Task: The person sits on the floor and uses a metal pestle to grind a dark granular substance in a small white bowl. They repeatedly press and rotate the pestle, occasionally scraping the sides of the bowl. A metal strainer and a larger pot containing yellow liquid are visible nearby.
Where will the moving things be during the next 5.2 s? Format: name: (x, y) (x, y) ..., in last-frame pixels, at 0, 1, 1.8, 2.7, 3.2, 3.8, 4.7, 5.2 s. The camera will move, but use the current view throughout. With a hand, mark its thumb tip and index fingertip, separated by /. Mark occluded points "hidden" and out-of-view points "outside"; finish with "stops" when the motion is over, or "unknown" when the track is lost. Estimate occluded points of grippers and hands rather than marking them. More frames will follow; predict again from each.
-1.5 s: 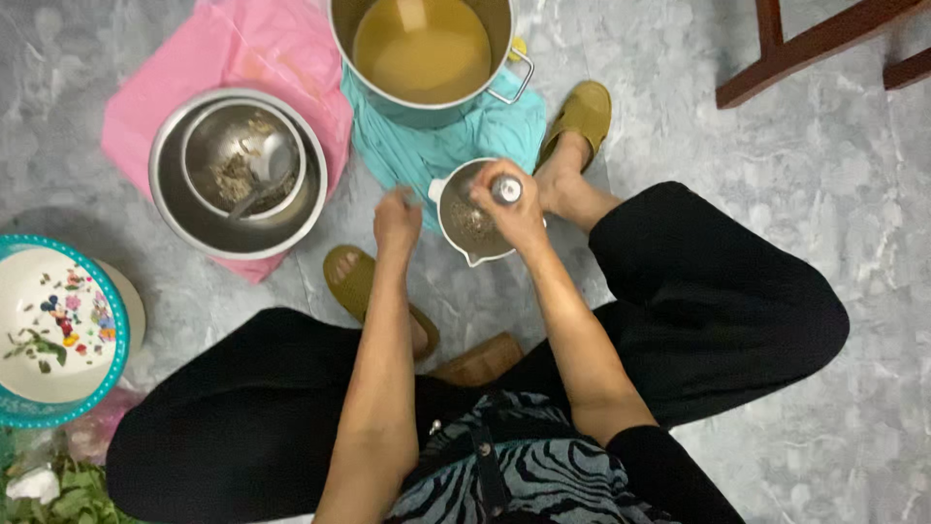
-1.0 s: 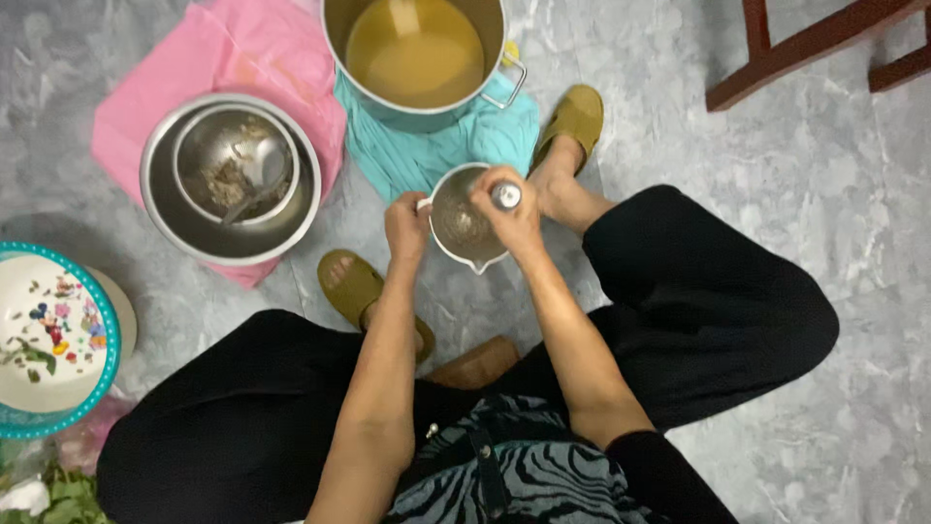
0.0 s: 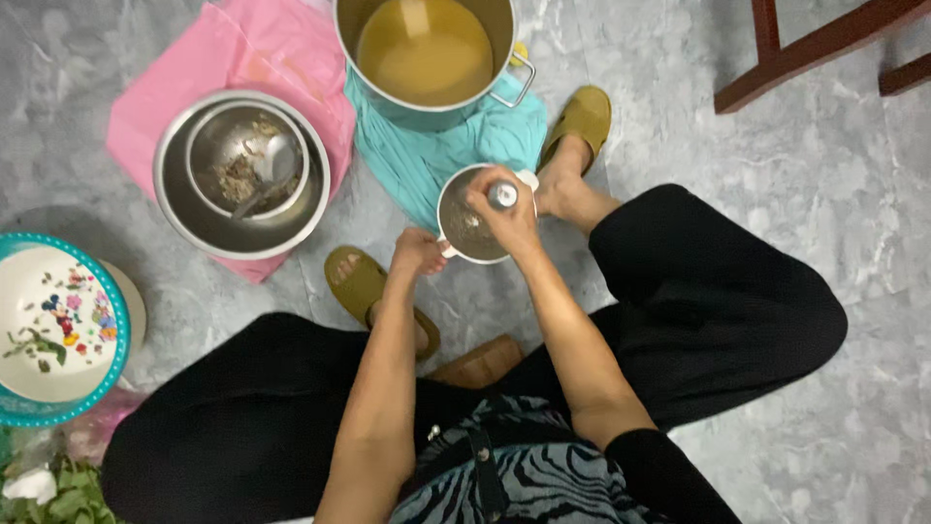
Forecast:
left hand: (448, 240)/(443, 253) (440, 227)/(432, 216) (447, 223)/(450, 208) (473, 261)/(426, 195) (447, 196)/(443, 168) (435, 237)/(429, 232) (460, 260)/(460, 269) (426, 215)/(410, 216)
right hand: (471, 201)/(480, 200) (470, 206)/(478, 203) (455, 196)/(465, 196) (450, 203)/(460, 202) (511, 199)/(502, 200) (492, 208)/(486, 222) (483, 192)/(478, 209) (501, 183)/(495, 200)

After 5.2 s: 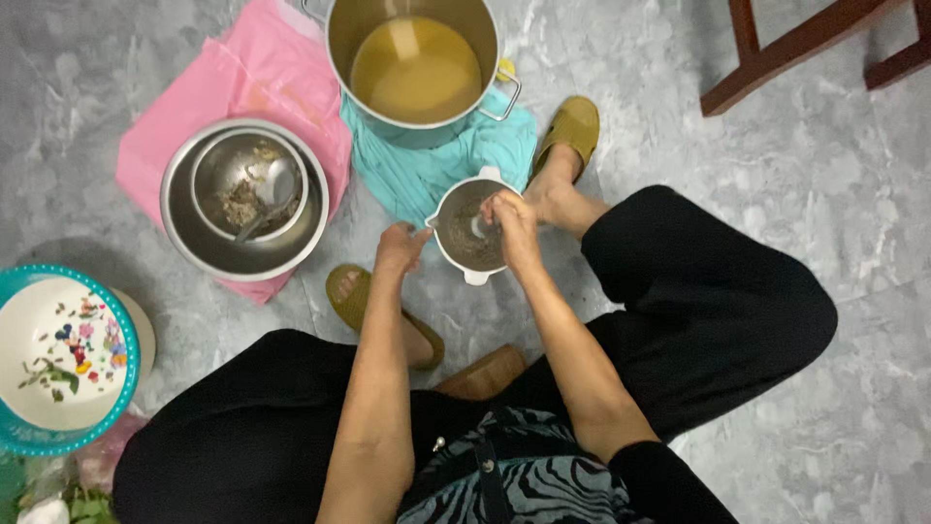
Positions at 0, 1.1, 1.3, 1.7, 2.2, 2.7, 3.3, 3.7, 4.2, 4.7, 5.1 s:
metal pestle: (493, 218) (496, 194) (495, 216) (496, 209) (504, 228) (489, 214) (491, 220) (484, 233) (473, 227) (472, 221) (494, 203)
left hand: (427, 229)/(412, 231) (452, 261)/(448, 271) (453, 263)/(449, 273) (454, 263)/(449, 275) (456, 261)/(453, 271) (453, 261)/(451, 272) (452, 261)/(451, 273) (433, 230)/(431, 239) (429, 231)/(437, 249) stops
right hand: (497, 193)/(491, 209) (508, 189)/(503, 206) (492, 193)/(488, 209) (500, 182)/(497, 203) (520, 200)/(510, 217) (489, 182)/(481, 198) (487, 213)/(485, 230) (475, 217)/(476, 226) (460, 216)/(459, 229) (459, 210)/(459, 214) (502, 200)/(495, 220)

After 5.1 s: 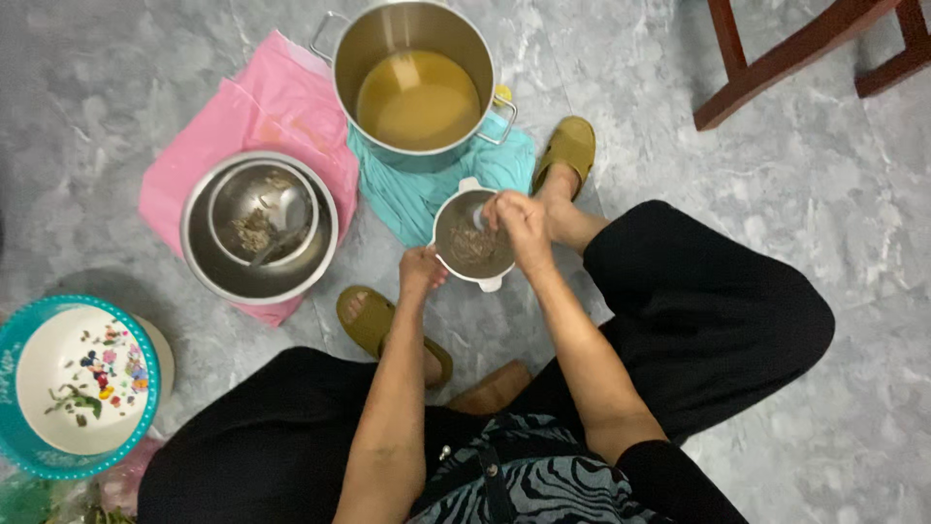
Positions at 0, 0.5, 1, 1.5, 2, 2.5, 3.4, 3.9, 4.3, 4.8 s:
metal pestle: (493, 214) (493, 212) (492, 200) (490, 216) (485, 213) (475, 211) (482, 208) (482, 208) (493, 217) (494, 231)
left hand: (433, 245)/(442, 263) (461, 263)/(459, 272) (460, 260)/(462, 274) (450, 250)/(454, 269) (446, 249)/(454, 268) (442, 246)/(447, 266) (452, 260)/(453, 270) (450, 258)/(452, 268) (448, 256)/(450, 265) (444, 253)/(446, 262)
right hand: (501, 212)/(495, 231) (504, 202)/(499, 224) (509, 187)/(500, 205) (502, 202)/(495, 224) (492, 200)/(485, 220) (474, 200)/(470, 216) (485, 200)/(480, 219) (494, 190)/(486, 213) (506, 186)/(496, 204) (504, 208)/(497, 228)

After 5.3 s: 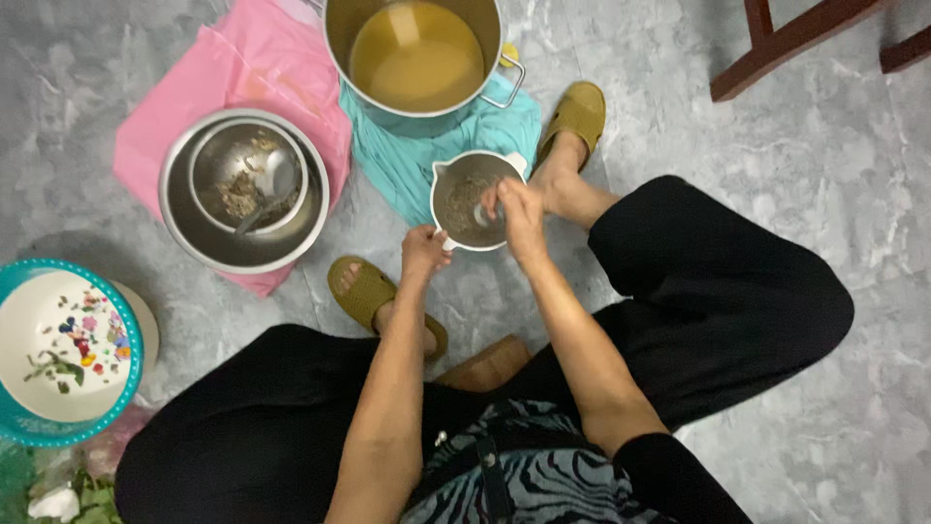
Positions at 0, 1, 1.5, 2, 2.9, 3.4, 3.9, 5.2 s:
metal pestle: (493, 208) (492, 204) (492, 203) (492, 198) (508, 195) (508, 190) (503, 198) (463, 201)
left hand: (443, 226)/(445, 233) (446, 225)/(449, 233) (446, 224)/(449, 233) (447, 223)/(450, 233) (446, 222)/(449, 233) (445, 222)/(448, 230) (448, 221)/(447, 231) (443, 184)/(430, 178)
right hand: (502, 182)/(496, 205) (497, 182)/(492, 203) (497, 178)/(492, 199) (501, 174)/(497, 194) (525, 161)/(515, 182) (526, 159)/(516, 173) (514, 170)/(505, 193) (468, 183)/(463, 180)

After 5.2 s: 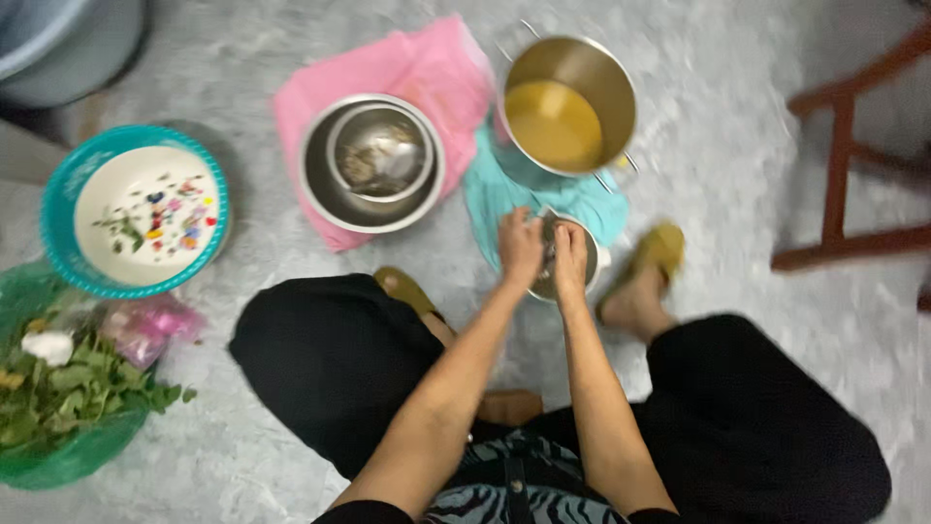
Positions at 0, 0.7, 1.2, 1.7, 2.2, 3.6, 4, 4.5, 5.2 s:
metal pestle: (547, 242) (522, 238) stops
round metal mesh strainer: (380, 151) (380, 151) (380, 151) (380, 151) (380, 151) (378, 150) (378, 132) (351, 91) (357, 121)
large metal spoon: (393, 173) (393, 173) (393, 173) (393, 173) (383, 173) (405, 113) (385, 145) (374, 107) (389, 126)
left hand: (536, 220)/(526, 209) (595, 224)/(581, 196) (632, 234)/(632, 198) (490, 177)/(494, 160) (359, 191)/(361, 188) (355, 182)/(357, 180) (352, 171)/(350, 160) (322, 135)/(311, 113) (326, 156)/(309, 134)
right hand: (560, 229)/(554, 224) (434, 307)/(417, 301) (482, 303)/(459, 298) (523, 144)/(487, 145) (393, 189)/(388, 192) (426, 132)/(418, 108) (405, 154)/(385, 130) (409, 102)/(382, 79) (415, 116)/(392, 95)

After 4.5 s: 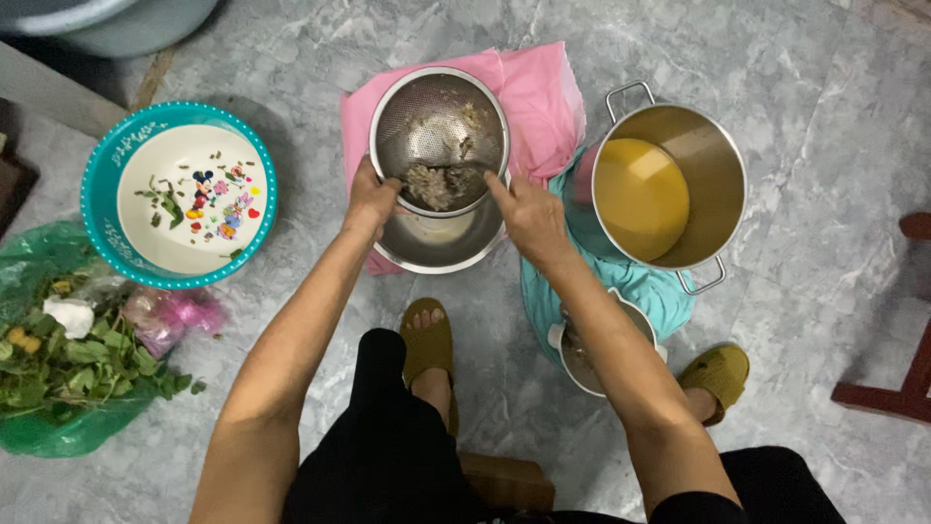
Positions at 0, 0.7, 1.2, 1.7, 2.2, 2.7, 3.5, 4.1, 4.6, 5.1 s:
metal pestle: (579, 327) (579, 327) (579, 327) (579, 327) (572, 332) (567, 354) (552, 335) (570, 348) (559, 329) (547, 321)
round metal mesh strainer: (439, 141) (438, 171) (433, 193) (453, 200) stops
large metal spoon: (470, 178) (479, 198) (577, 190) (683, 352) (689, 369) (700, 388) (664, 388) (649, 380) (665, 365) (623, 366)
left hand: (398, 180)/(391, 153) (398, 203)/(385, 175) (405, 233)/(400, 227) (531, 305)/(546, 279) (563, 342)/(541, 325) (536, 361)/(530, 369) (523, 344)/(528, 360) (539, 358)/(544, 372) (534, 347)/(534, 358) (529, 349)/(525, 353)
right hand: (510, 183)/(489, 156) (509, 194)/(492, 169) (596, 233)/(598, 206) (668, 393)/(669, 367) (674, 389)/(683, 366) (674, 399)/(687, 375) (658, 412)/(653, 373) (670, 397)/(656, 393) (656, 393)/(662, 376) (617, 393)/(623, 363)

